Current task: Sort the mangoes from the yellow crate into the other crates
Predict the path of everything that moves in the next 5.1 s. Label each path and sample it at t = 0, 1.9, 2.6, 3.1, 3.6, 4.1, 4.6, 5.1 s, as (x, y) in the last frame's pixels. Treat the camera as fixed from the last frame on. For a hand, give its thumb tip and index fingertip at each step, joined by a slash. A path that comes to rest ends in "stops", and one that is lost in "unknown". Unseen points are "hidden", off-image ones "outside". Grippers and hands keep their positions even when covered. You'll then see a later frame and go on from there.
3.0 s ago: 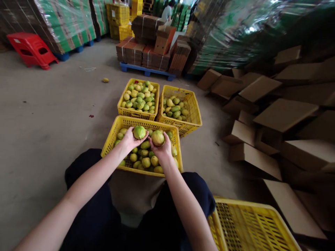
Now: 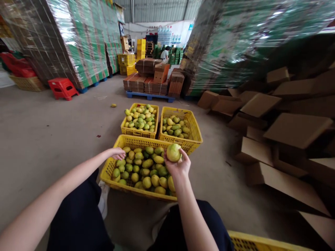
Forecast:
round green mango: (127, 112) hidden (127, 123) hidden hidden hidden hidden hidden
large yellow-green mango: (174, 153) hidden hidden (161, 159) (169, 128) hidden hidden hidden
left hand: (129, 153)/(126, 153) (122, 137)/(125, 134) (125, 125)/(128, 120) unknown

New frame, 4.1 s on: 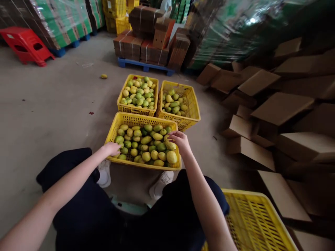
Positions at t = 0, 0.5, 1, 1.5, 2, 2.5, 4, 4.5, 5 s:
large bumpy yellow mango: hidden hidden hidden (140, 128) (123, 123) (122, 121) (107, 117) (123, 115) (137, 119)
smooth green mango: hidden hidden hidden hidden hidden hidden hidden (164, 118) (163, 129)
right hand: (168, 136)/(171, 134) (183, 130)/(183, 127) (187, 128)/(184, 123) (189, 125)/(190, 120) (185, 141)/(182, 141) (154, 161)/(153, 157) unknown

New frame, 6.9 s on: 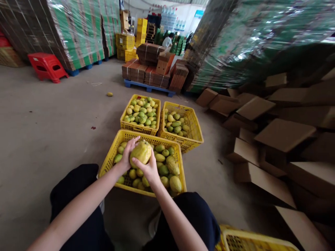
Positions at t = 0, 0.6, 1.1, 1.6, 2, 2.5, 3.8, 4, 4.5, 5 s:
large bumpy yellow mango: (140, 153) (154, 150) (149, 156) (147, 152) (157, 151) (164, 146) (162, 155) (160, 155) stops
smooth green mango: hidden (130, 147) (130, 153) (132, 144) (137, 142) (144, 138) (138, 149) (142, 155) (140, 152) (139, 151)
left hand: (136, 138)/(142, 137) (128, 135)/(133, 138) (130, 138)/(136, 148) (130, 135)/(133, 133) (131, 138)/(139, 136) (150, 146)/(142, 132) (137, 136)/(139, 140) (143, 139)/(144, 145) (140, 139)/(142, 145) (140, 137)/(142, 143)

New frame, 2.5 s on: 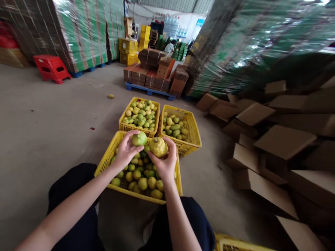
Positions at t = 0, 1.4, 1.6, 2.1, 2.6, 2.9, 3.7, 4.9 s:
large bumpy yellow mango: (159, 147) (157, 156) (154, 156) (156, 157) (154, 157) (151, 155) (156, 152) (197, 160)
smooth green mango: (139, 139) (133, 149) (137, 155) (135, 153) (133, 151) (139, 146) (132, 145) (132, 132)
left hand: (144, 147)/(137, 132) (133, 136)/(135, 140) (138, 140)/(139, 145) (136, 139)/(137, 146) (135, 137)/(137, 143) (135, 135)/(142, 137) (132, 133)/(135, 138) (138, 127)/(136, 127)
right hand: (149, 150)/(162, 139) (162, 147)/(158, 145) (150, 155)/(156, 148) (147, 158)/(156, 149) (148, 154)/(154, 147) (154, 142)/(153, 144) (165, 143)/(154, 143) (207, 155)/(197, 148)

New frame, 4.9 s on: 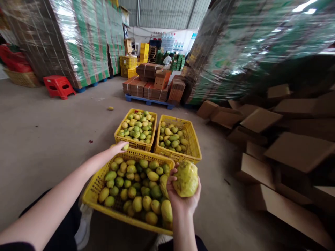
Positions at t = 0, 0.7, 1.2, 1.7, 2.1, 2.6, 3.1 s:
large bumpy yellow mango: (185, 179) (163, 173) (158, 165) hidden hidden hidden hidden
left hand: (131, 141)/(130, 140) (128, 163)/(130, 154) (121, 201)/(121, 204) (123, 189)/(124, 189) (121, 185)/(122, 180) (122, 189)/(122, 177) (133, 158)/(137, 151)
right hand: (195, 174)/(186, 165) (165, 165)/(163, 164) (161, 160)/(160, 163) (138, 192)/(142, 188) (131, 203)/(132, 188) (132, 210)/(135, 195) (142, 165)/(143, 160)

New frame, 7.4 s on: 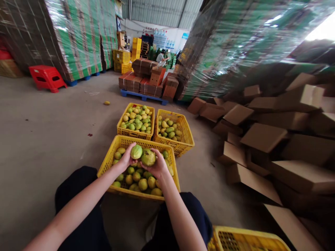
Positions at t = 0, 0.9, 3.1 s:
ridged green mango: (136, 152) (132, 148) (131, 148)
large blemished green mango: (148, 158) hidden (145, 146)
left hand: (138, 142)/(139, 152) (132, 138)/(135, 140) (130, 139)/(133, 139)

